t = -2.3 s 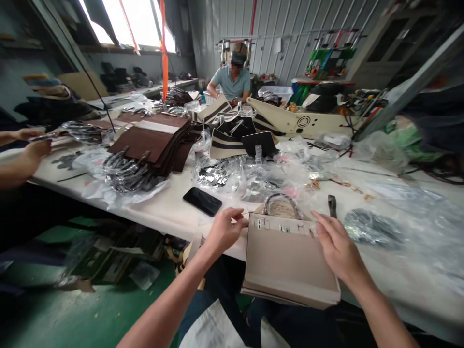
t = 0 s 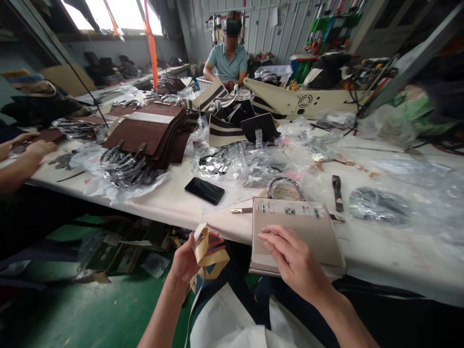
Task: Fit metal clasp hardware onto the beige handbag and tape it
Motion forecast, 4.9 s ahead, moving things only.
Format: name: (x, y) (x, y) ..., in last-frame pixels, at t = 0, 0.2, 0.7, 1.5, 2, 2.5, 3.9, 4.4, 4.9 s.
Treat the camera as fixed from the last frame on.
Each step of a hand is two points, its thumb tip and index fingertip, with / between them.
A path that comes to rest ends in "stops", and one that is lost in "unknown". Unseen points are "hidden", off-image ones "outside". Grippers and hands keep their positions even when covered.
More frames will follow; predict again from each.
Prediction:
beige handbag: (297, 235) (296, 233) (301, 234) (299, 232) (299, 232) (299, 232) (285, 233) (282, 233) (282, 235)
beige tape strip with yellow backing: (203, 246) (201, 243) (213, 249) (256, 262) (263, 240) (264, 231) (249, 210) (252, 212) (266, 187)
left hand: (194, 232)/(213, 234) (191, 227)/(207, 231) (222, 253)/(214, 275) (268, 299)/(266, 294) (270, 249)/(264, 265) (266, 240)/(256, 254) (287, 208)/(276, 209) (301, 211)/(279, 212) (288, 173)/(265, 194)
right hand: (272, 244)/(258, 238) (271, 245)/(258, 239) (261, 234)/(249, 230) (273, 248)/(272, 251) (274, 225)/(273, 229) (276, 222)/(273, 224) (304, 204)/(311, 207) (298, 204)/(295, 206) (298, 208)/(295, 196)

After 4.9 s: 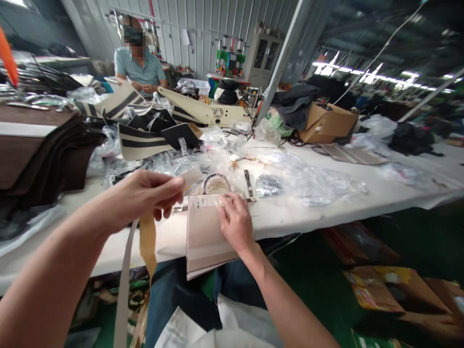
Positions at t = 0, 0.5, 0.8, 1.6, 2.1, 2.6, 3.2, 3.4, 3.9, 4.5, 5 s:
beige tape strip with yellow backing: (156, 201) (145, 224) (186, 232) (199, 233) (195, 239) (190, 238) (188, 237) (188, 238) (190, 242) (201, 239) (210, 249)
left hand: (184, 180)/(174, 204) (145, 216)/(156, 239) (195, 219)/(201, 240) (207, 238)/(193, 264) (204, 245)/(198, 278) (196, 247)/(203, 274) (192, 242)/(200, 269) (194, 244)/(203, 268) (194, 249)/(202, 264) (200, 258)/(209, 282) (214, 255)/(211, 283)
right hand: (217, 204)/(214, 194) (213, 217)/(208, 199) (225, 207)/(221, 193) (205, 209)/(205, 216) (196, 207)/(195, 213) (194, 208)/(193, 214) (194, 206)/(190, 205) (190, 210)/(186, 207) (192, 215)/(184, 207) (187, 215)/(184, 204) (209, 240)/(210, 220)

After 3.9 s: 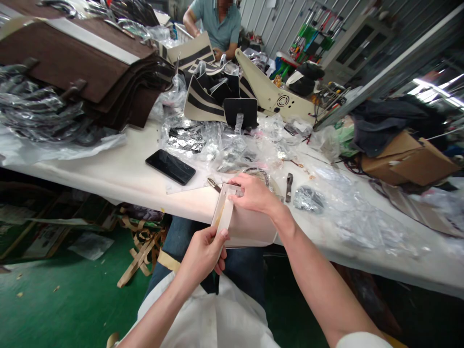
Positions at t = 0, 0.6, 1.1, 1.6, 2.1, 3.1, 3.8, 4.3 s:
beige handbag: (246, 217) (242, 213) (240, 213) (240, 213) (240, 213) (238, 216) stops
beige tape strip with yellow backing: (225, 218) (250, 224) (249, 236) (266, 242) (266, 238) (275, 216) stops
left hand: (233, 228)/(229, 242) (251, 242)/(245, 265) (253, 243)/(238, 265) (278, 248)/(264, 268) (279, 239)/(274, 253) (285, 217)/(280, 231) (285, 222)/(281, 235) (285, 226)/(283, 236)
right hand: (232, 195)/(226, 185) (229, 193)/(228, 181) (255, 228)/(255, 209) (271, 231)/(269, 231) (273, 232)/(270, 235) (280, 201)/(274, 197) (276, 208)/(271, 194) (278, 212)/(275, 206)

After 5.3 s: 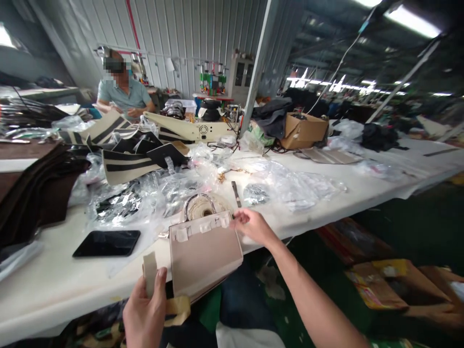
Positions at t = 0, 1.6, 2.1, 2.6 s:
beige handbag: (206, 253) (306, 149) hidden hidden
right hand: (225, 222)/(230, 217) (406, 97)/(390, 116) (289, 202)/(282, 197) (168, 303)/(164, 296)

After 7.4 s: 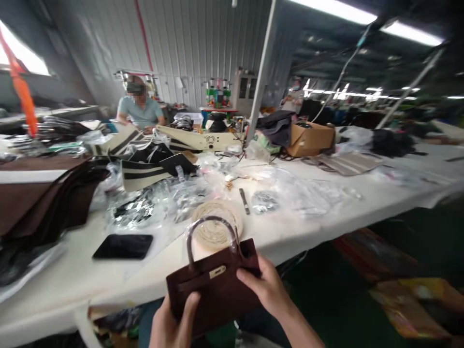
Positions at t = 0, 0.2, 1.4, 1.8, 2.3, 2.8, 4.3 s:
dark brown handbag: (216, 295) (224, 260) (217, 253) (218, 255) (222, 260) (218, 263) (216, 265)
small gold clasp piece: hidden hidden (228, 186) (229, 185) (225, 215) (219, 224) (218, 230)
left hand: (193, 292)/(190, 284) (197, 242)/(191, 241) (192, 226)/(182, 221) (191, 227)/(180, 222) (206, 228)/(201, 217) (223, 230)/(224, 226) (219, 232)/(224, 230)
right hand: (240, 269)/(236, 254) (236, 231)/(238, 219) (230, 186)/(229, 185) (232, 184)/(230, 185) (226, 216)/(224, 215) (222, 226)/(222, 224) (222, 225)/(219, 231)

